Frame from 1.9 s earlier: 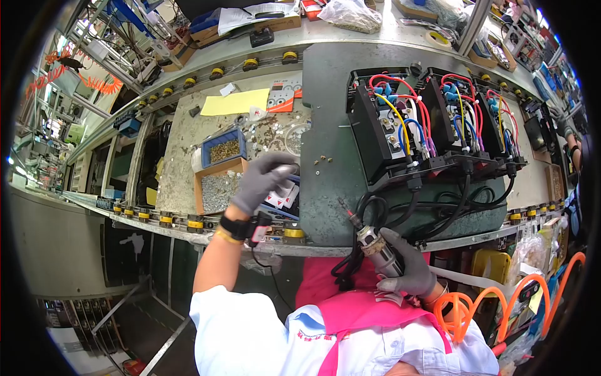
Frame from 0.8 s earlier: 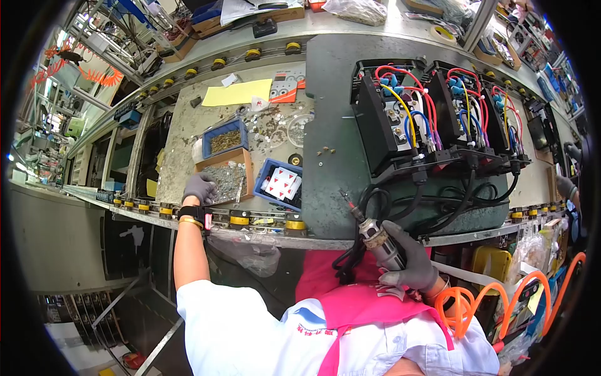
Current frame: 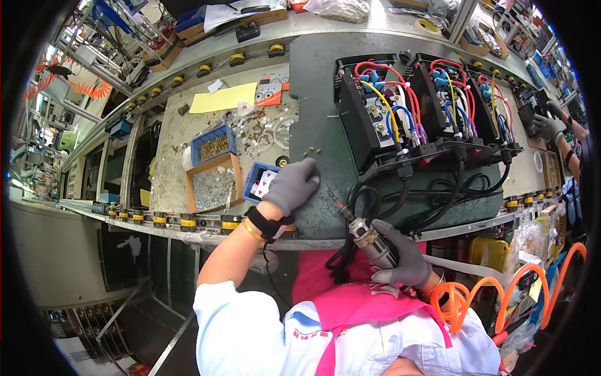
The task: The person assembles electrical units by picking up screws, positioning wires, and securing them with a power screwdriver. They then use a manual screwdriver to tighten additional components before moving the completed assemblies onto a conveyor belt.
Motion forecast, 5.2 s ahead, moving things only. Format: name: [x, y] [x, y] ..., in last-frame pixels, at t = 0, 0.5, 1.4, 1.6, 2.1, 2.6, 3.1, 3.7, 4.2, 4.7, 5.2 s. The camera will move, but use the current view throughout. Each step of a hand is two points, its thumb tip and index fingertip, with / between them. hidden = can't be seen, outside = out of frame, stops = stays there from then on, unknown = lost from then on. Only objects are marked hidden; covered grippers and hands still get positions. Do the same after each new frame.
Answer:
pneumatic screwdriver: [370, 243] [370, 242] [376, 254] [385, 255] [385, 260] [384, 261] [389, 265] [437, 268] [460, 281] [439, 271] [437, 264]
black electrical unit with colored wires: [380, 117] [380, 117] [380, 117] [380, 117] [380, 117] [380, 117] [380, 117] [374, 109] [372, 117] [376, 133] [379, 131]
left hand: [315, 178]/[312, 170] [299, 147]/[296, 146] [326, 189]/[334, 195] [330, 187]/[341, 196] [326, 190]/[334, 201] [335, 193]/[333, 203] [336, 196]/[345, 211] [369, 180]/[364, 164] [387, 185]/[384, 172] [395, 205]/[383, 193] [401, 203]/[407, 187]
right hand: [374, 280]/[374, 223] [374, 279]/[373, 224] [379, 292]/[377, 232] [385, 295]/[387, 231] [385, 299]/[385, 235] [382, 299]/[380, 236] [384, 299]/[389, 236] [426, 308]/[446, 240] [448, 321]/[469, 256] [432, 312]/[448, 247] [430, 307]/[445, 240]

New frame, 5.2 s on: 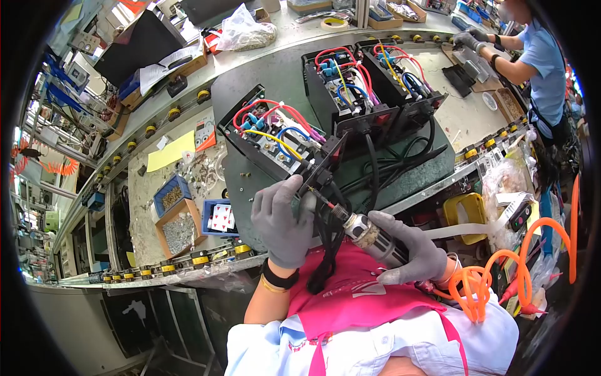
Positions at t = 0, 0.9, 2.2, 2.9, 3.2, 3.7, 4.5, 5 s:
left hand: [308, 194]/[297, 178] [251, 132]/[222, 113] [231, 154]/[230, 145] [256, 169]/[251, 157] [289, 184]/[288, 170] [293, 182]/[295, 175] [293, 188]/[291, 178] [289, 187]/[292, 178]
right hand: [382, 284]/[374, 214] [379, 282]/[368, 215] [374, 287]/[367, 219] [375, 286]/[367, 222] [375, 286]/[365, 222] [376, 288]/[372, 229] [372, 285]/[367, 235] [374, 292]/[373, 229]

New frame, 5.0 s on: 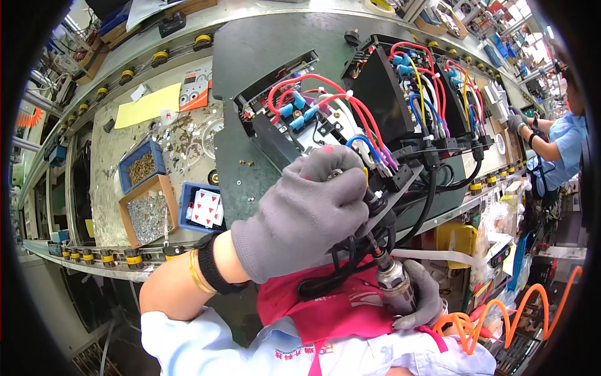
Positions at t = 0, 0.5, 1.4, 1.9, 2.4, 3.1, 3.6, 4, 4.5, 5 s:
left hand: [342, 222]/[354, 215] [342, 230]/[353, 221] [341, 245]/[364, 221] [249, 204]/[250, 191] [250, 204]/[253, 195] [308, 226]/[313, 213] [351, 220]/[360, 216] [346, 220]/[362, 216] [345, 243]/[361, 218] [346, 245]/[362, 215]

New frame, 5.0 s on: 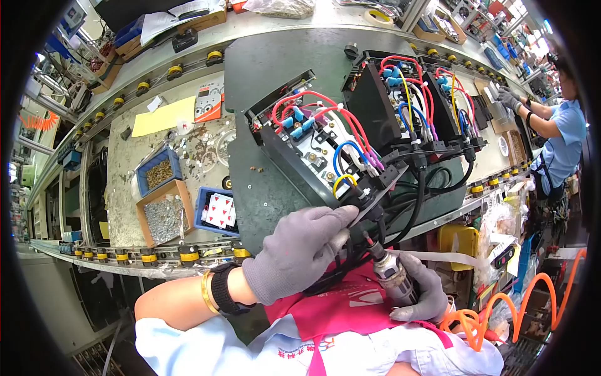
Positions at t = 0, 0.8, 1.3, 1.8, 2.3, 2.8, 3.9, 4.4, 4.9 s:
pneumatic screwdriver: [393, 277] [394, 277] [394, 275] [396, 277] [423, 281] [424, 284] [418, 290] [417, 285] [410, 294]
black electrical unit with colored wires: [324, 147] [326, 148] [329, 146] [331, 147] [320, 140] [295, 106] stops
left hand: [341, 235]/[354, 209] [356, 242]/[360, 211] [346, 233]/[357, 212] [348, 237]/[354, 214] [343, 211]/[292, 159] [358, 204]/[360, 178] [257, 172]/[252, 164] [247, 159]/[244, 159] [388, 240]/[386, 238]
right hand: [393, 320]/[399, 255] [394, 319]/[396, 256] [395, 314]/[396, 255] [396, 316]/[399, 253] [418, 324]/[428, 260] [423, 326]/[426, 264] [421, 328]/[422, 267] [421, 322]/[419, 264] [410, 331]/[414, 271]

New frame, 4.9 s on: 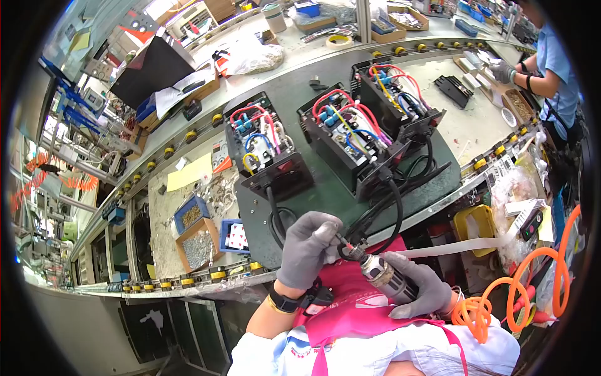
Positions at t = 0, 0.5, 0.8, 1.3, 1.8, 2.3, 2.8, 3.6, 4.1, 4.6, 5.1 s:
pneumatic screwdriver: [386, 277] [398, 275] [403, 271] [411, 240] [410, 238] [410, 238] [408, 239] [406, 245] stops
left hand: [328, 222]/[334, 223] [352, 222]/[350, 226] [358, 219]/[361, 218] [364, 188]/[367, 162] [343, 131]/[321, 102] [340, 106]/[334, 97] [340, 131]/[341, 125] [356, 174]/[361, 170] [361, 175]/[359, 171] [361, 173]/[357, 166] [351, 179]/[358, 170]
right hand: [393, 318]/[387, 255] [401, 313]/[397, 253] [406, 310]/[403, 249] [412, 281]/[414, 220] [414, 275]/[411, 218] [412, 275]/[410, 220] [411, 277]/[410, 220] [407, 280]/[410, 230] [403, 279]/[407, 229] [404, 291]/[410, 222] [401, 282]/[405, 236]

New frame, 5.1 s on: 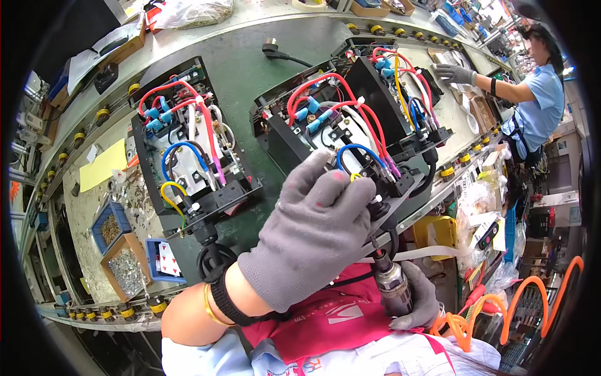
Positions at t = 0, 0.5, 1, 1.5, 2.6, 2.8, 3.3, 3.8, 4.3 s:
left hand: [349, 227]/[362, 217] [171, 265]/[162, 250] [179, 239]/[177, 235] [209, 280]/[211, 273] [345, 234]/[365, 225] [342, 251]/[361, 226] [344, 250]/[361, 225] [352, 262]/[368, 226] [357, 257]/[371, 228]
right hand: [394, 329]/[389, 271] [394, 329]/[395, 262] [393, 330]/[399, 255] [387, 330]/[396, 258] [396, 328]/[388, 267] [393, 328]/[392, 264] [390, 330]/[394, 262] [390, 331]/[395, 261] [405, 330]/[401, 263]

